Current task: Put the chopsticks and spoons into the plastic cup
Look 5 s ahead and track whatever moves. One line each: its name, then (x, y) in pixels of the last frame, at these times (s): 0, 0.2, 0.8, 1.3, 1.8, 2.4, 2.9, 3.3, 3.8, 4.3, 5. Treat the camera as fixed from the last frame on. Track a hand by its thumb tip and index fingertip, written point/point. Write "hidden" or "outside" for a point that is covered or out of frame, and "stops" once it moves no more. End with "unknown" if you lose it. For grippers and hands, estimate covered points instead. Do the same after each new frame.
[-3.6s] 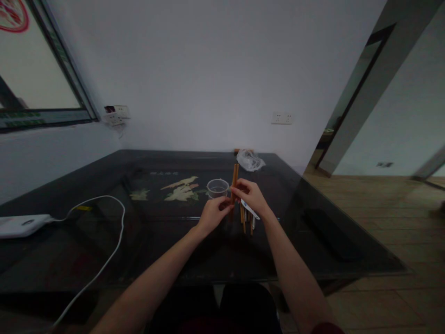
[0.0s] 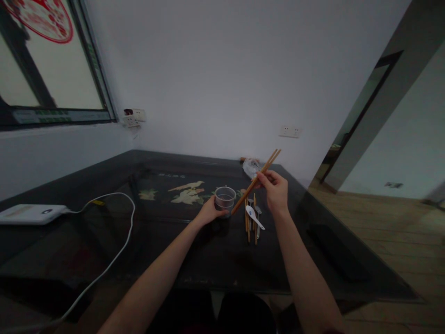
pair of wooden chopsticks: (255, 182) (256, 165) (227, 183) stops
left hand: (228, 213)/(222, 199) (228, 214)/(222, 198) (227, 214)/(223, 199) (227, 214)/(223, 198) (227, 214)/(224, 197) (227, 214)/(224, 197) (227, 214)/(223, 197) (227, 214)/(222, 196) (226, 200)/(215, 182) (258, 224)/(259, 224) (251, 218)/(245, 215)
right hand: (258, 174)/(257, 175) (258, 158)/(258, 160) (224, 179)/(227, 181) (223, 181)/(226, 184) (224, 181)/(227, 184) (225, 181)/(226, 185) (239, 181)/(236, 182) (257, 195)/(253, 198) (256, 197)/(253, 201) (257, 196)/(253, 204) (252, 207)/(251, 208)

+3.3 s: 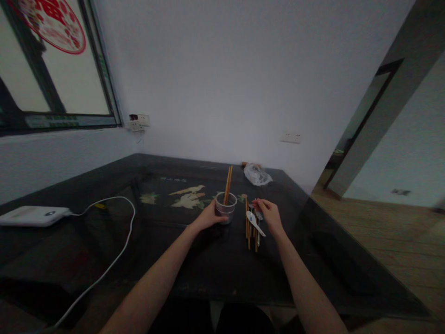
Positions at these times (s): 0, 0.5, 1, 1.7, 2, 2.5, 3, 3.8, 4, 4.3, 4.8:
white soup spoon: (254, 222) (254, 222) (254, 222) (255, 223) (254, 218) (255, 219) (256, 218) (270, 217) (270, 217) (271, 217) (275, 225)
left hand: (227, 219)/(222, 200) (226, 205)/(215, 187) (258, 230)/(259, 230) (251, 224)/(245, 221) (248, 227)/(243, 223) (245, 231)/(240, 227) (245, 231)/(240, 227) (244, 231)/(240, 227) (244, 230)/(239, 227) (243, 230)/(239, 227) (248, 227)/(243, 225)
right hand: (257, 200)/(253, 203) (256, 202)/(253, 206) (257, 201)/(254, 209) (252, 212)/(251, 213) (249, 221)/(249, 215) (250, 225)/(251, 215) (253, 223)/(252, 217) (268, 222)/(269, 217) (268, 222)/(268, 217) (267, 221)/(268, 217) (265, 209)/(266, 209)

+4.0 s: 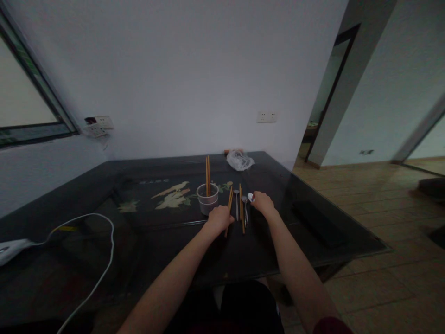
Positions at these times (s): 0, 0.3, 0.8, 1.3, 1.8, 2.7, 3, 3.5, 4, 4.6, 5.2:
pair of wooden chopsticks: (229, 211) (229, 210) (232, 207) (240, 200) (239, 193) (241, 193) (241, 194) (239, 194) (238, 195) (236, 195) (217, 181)
left hand: (230, 217)/(226, 214) (229, 217)/(226, 214) (233, 213)/(229, 212) (240, 211)/(237, 209) (242, 206)/(237, 205) (244, 208)/(239, 213) (243, 212)/(238, 217) (242, 211)/(237, 216) (232, 193)/(230, 195) (236, 188)/(234, 191) (217, 173)/(215, 176)
right hand: (253, 203)/(253, 199) (252, 203)/(253, 199) (248, 192)/(249, 192) (240, 187)/(242, 196) (236, 188)/(237, 191) (238, 187)/(236, 190) (237, 188)/(236, 191) (236, 193)/(234, 191) (235, 194)/(233, 193) (233, 196)/(232, 196) (235, 187)/(231, 190)

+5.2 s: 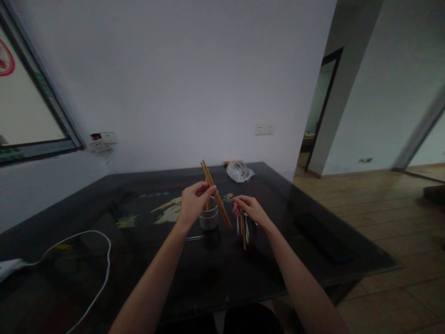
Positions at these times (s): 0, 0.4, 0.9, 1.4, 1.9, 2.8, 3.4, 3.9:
pair of wooden chopsticks: (216, 195) (189, 170) (200, 189) (203, 194) stops
left hand: (216, 187)/(214, 190) (188, 161)/(188, 163) (203, 181)/(202, 184) (205, 187)/(203, 191) (206, 189)/(205, 192) (206, 189)/(205, 192) (189, 189)/(192, 190) (192, 208)/(194, 208)
right hand: (235, 200)/(231, 203) (218, 223)/(220, 205) (206, 227)/(210, 202) stops

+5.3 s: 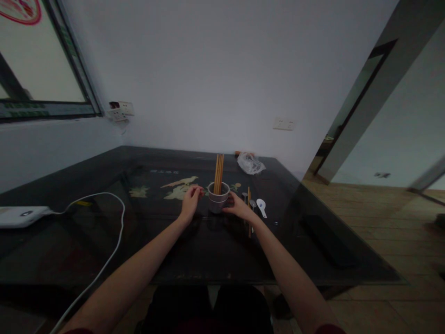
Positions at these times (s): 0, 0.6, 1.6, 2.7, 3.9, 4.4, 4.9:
pair of wooden chopsticks: (250, 210) (250, 210) (250, 212) (247, 212) (248, 210) (242, 200) (234, 196)
left hand: (201, 188)/(203, 189) (231, 226)/(232, 230) (231, 226)/(228, 231) (231, 227)/(228, 231) (231, 227)/(227, 232) (237, 220)/(240, 215) (239, 212)/(237, 212)
right hand: (223, 211)/(224, 191) (251, 192)/(250, 189) (250, 205)/(253, 204) (244, 207)/(250, 205) (245, 204)/(249, 205) (241, 195)/(243, 201) (234, 194)/(236, 199)

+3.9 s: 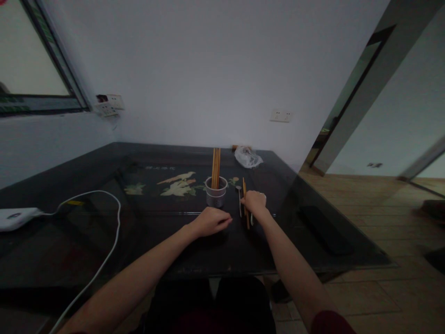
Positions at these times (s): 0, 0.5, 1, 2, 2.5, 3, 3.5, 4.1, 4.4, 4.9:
pair of wooden chopsticks: (246, 203) (240, 194) (232, 190) (239, 182) (235, 185) (232, 189) (231, 193) stops
left hand: (230, 221)/(226, 226) (236, 213)/(238, 209) (237, 205)/(236, 206) (236, 207)/(238, 207) (230, 206)/(232, 203) (231, 210)/(230, 208) stops
right hand: (243, 198)/(248, 198) (239, 189)/(242, 194) (232, 188)/(234, 193) (238, 182)/(236, 179) (232, 189)/(231, 187) (229, 195)/(230, 195) stops

